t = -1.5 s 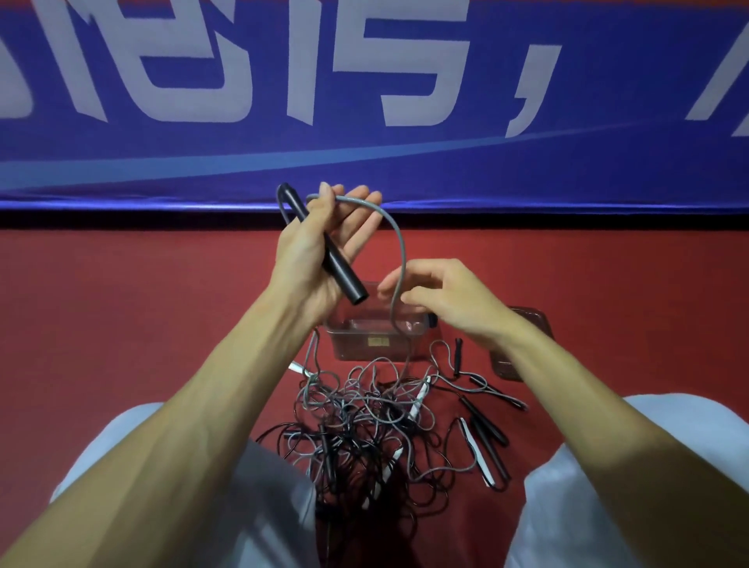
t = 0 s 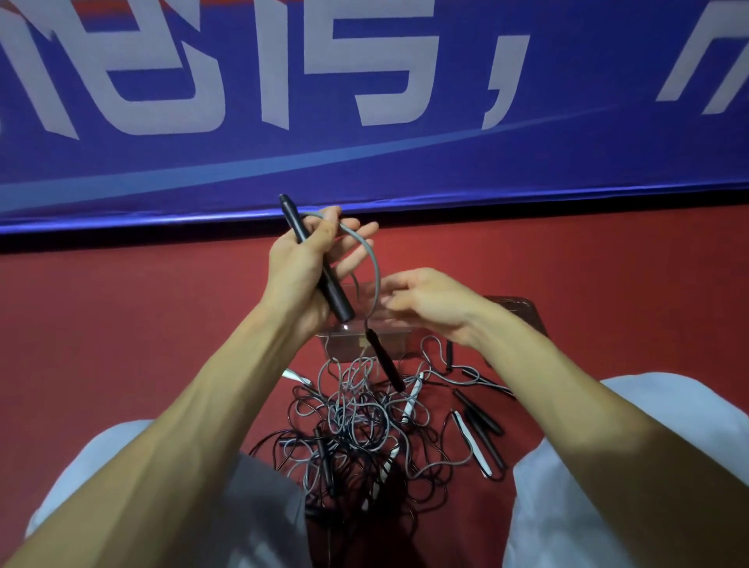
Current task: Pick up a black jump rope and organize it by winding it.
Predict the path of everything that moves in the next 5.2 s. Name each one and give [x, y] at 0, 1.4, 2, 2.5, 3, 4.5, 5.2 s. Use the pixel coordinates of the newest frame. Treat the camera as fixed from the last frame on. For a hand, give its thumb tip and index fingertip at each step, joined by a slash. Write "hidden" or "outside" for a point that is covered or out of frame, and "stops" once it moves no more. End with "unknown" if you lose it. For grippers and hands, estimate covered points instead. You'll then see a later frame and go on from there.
black-handled jump rope with gray cord: [321, 265] [387, 281] [379, 284] [392, 287] [411, 264] [361, 268] [362, 238]
left hand: [338, 211]/[339, 221] [399, 288]/[383, 305] [369, 289]/[362, 289] [412, 300]/[385, 317] [402, 284]/[389, 299] [364, 264]/[339, 301] [324, 247]/[349, 237]
right hand: [383, 308]/[362, 300] [432, 231]/[427, 248] [393, 252]/[414, 294] [394, 253]/[427, 278] [446, 216]/[466, 246] [407, 250]/[408, 255] [390, 270]/[408, 296]

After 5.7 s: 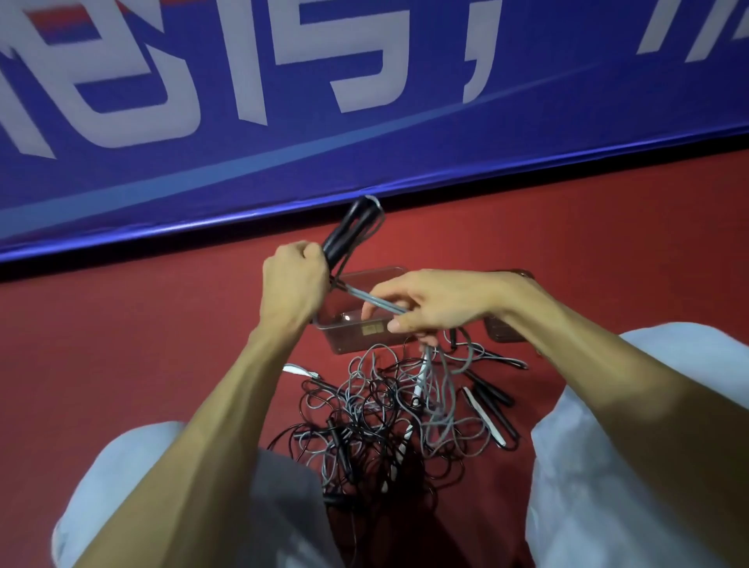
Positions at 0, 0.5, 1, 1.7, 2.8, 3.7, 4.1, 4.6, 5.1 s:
black-handled jump rope with gray cord: [345, 240] [389, 307] [385, 234] [334, 241] [389, 298] [425, 309] [419, 276] [377, 236] [345, 251]
left hand: [307, 247]/[323, 271] [387, 262]/[381, 301] [385, 271]/[388, 241] [322, 242]/[335, 265] [388, 320]/[373, 301] [411, 354]/[406, 319] [403, 312]/[396, 296] [358, 251]/[366, 230] [337, 268]/[339, 245]
right hand: [387, 323]/[368, 318] [390, 249]/[409, 242] [396, 237]/[403, 256] [387, 283]/[373, 289] [381, 269]/[407, 279] [412, 300]/[427, 295] [412, 245]/[406, 261] [398, 311]/[397, 305] [414, 299]/[401, 311]

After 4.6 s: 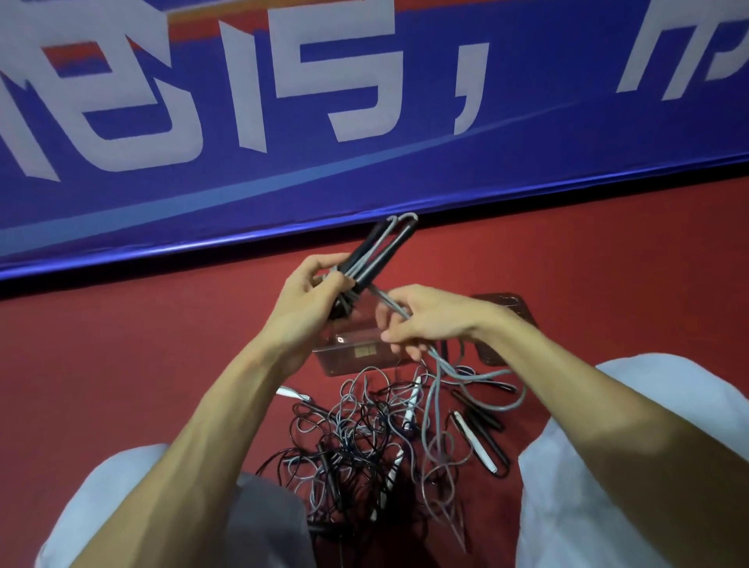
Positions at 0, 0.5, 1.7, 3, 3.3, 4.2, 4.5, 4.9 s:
black-handled jump rope with gray cord: [365, 265] [335, 278] [338, 273] [364, 309] [388, 340] [327, 266] [309, 268] [342, 307]
left hand: [347, 280]/[354, 259] [327, 294]/[329, 272] [317, 285]/[337, 273] [345, 334]/[346, 321] [405, 365]/[390, 346] [328, 267]/[326, 268] [316, 279]/[304, 262] [335, 321]/[328, 294]
right hand: [385, 337]/[384, 331] [400, 326]/[387, 337] [371, 298]/[399, 287] [372, 287]/[392, 289] [370, 310]/[413, 293] [368, 348]/[366, 333] [394, 340]/[363, 306] [369, 318]/[364, 314]

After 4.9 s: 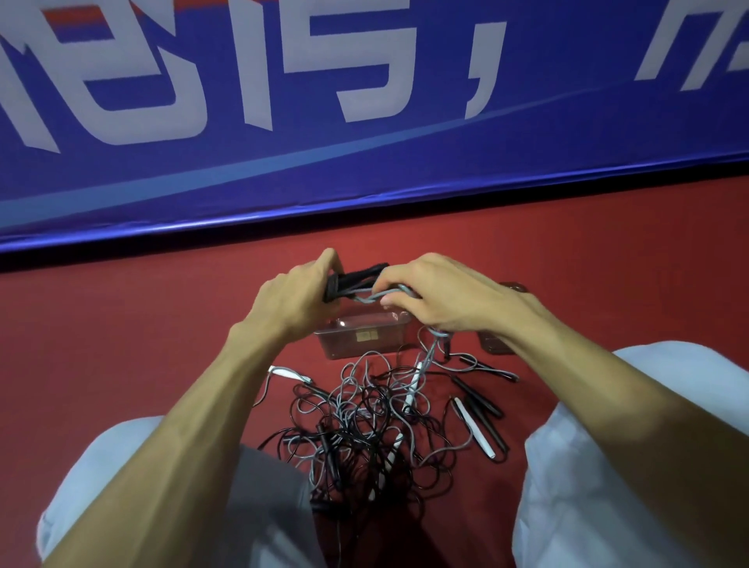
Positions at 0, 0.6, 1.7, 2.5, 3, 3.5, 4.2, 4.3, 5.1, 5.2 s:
black-handled jump rope with gray cord: [350, 286] [385, 313] [317, 241] [346, 283] [395, 320] [356, 259] [290, 237] [288, 236] [342, 293] [355, 304]
left hand: [342, 300]/[335, 272] [407, 342]/[390, 324] [308, 235]/[323, 234] [345, 299]/[336, 274] [409, 349]/[408, 327] [350, 248]/[360, 267] [286, 231]/[293, 238] [286, 229]/[292, 237] [342, 306]/[333, 278] [353, 320]/[349, 289]
right hand: [378, 297]/[372, 293] [395, 270]/[408, 262] [372, 308]/[380, 314] [392, 281]/[374, 291] [397, 261]/[395, 259] [393, 275]/[410, 292] [380, 317]/[385, 340] [383, 330]/[378, 330] [382, 316]/[388, 321] [383, 308]/[388, 312]

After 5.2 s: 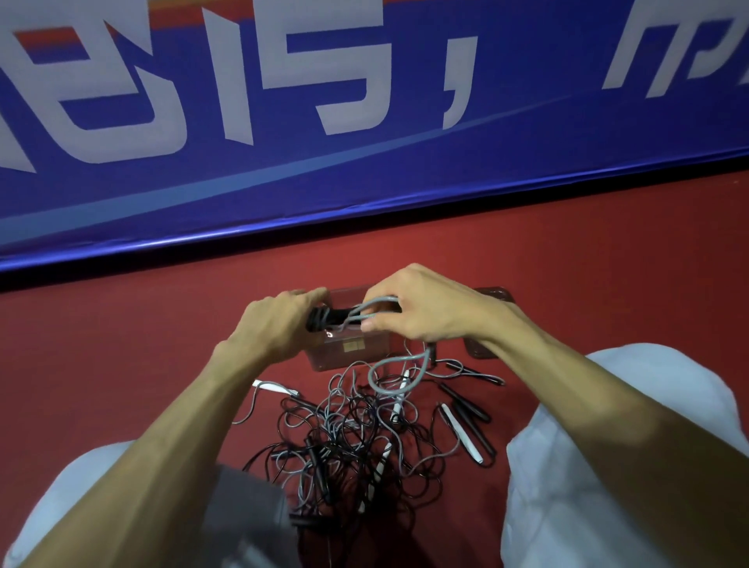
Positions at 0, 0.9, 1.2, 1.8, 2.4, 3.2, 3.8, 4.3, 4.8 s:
black-handled jump rope with gray cord: [332, 317] [333, 296] [303, 283] [289, 280] [315, 290] [365, 333] [307, 283] [274, 272] [254, 255]
left hand: [332, 333]/[328, 302] [334, 309]/[338, 319] [299, 262]/[323, 260] [296, 261]/[299, 268] [321, 301]/[307, 281] [389, 346]/[371, 325] [302, 263]/[324, 236] [277, 240]/[284, 249] [262, 249]/[257, 257]
right hand: [358, 321]/[364, 325] [382, 276]/[383, 270] [371, 283]/[389, 316] [357, 320]/[358, 319] [356, 335]/[353, 335] [387, 285]/[371, 284] [359, 312]/[360, 307] [359, 330]/[349, 318] [364, 291]/[396, 305]

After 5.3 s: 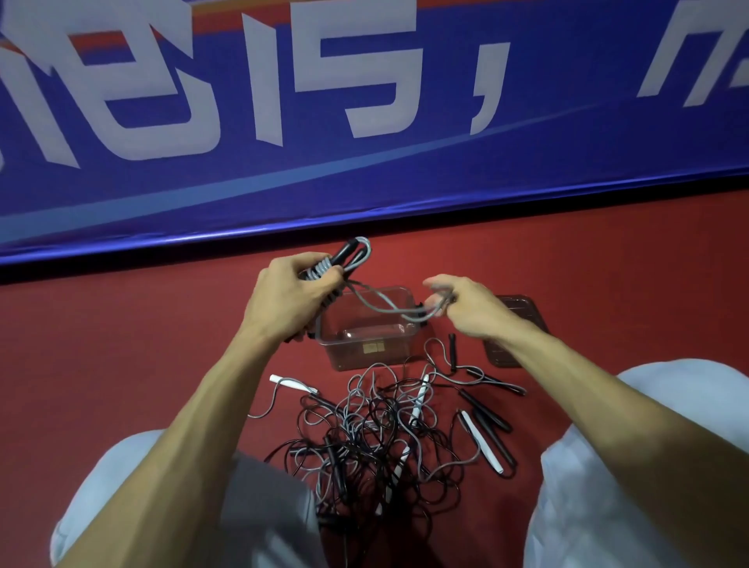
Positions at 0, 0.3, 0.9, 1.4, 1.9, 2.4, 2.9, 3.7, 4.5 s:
black-handled jump rope with gray cord: [328, 272] [342, 288] [323, 272] [364, 317] [397, 327] [361, 296] [357, 275] [364, 296] [380, 314]
left hand: [338, 267]/[343, 266] [354, 284]/[362, 279] [336, 265]/[335, 265] [374, 326]/[370, 301] [418, 339]/[419, 319] [373, 269]/[389, 244] [373, 270]/[369, 254] [380, 291]/[389, 278] [398, 287]/[410, 281]
right hand: [449, 303]/[420, 284] [451, 318]/[411, 275] [380, 311]/[374, 332] [384, 313]/[388, 312] [404, 283]/[415, 280] [401, 265]/[418, 322] [397, 308]/[401, 317] [392, 267]/[388, 270] [407, 252]/[392, 247]

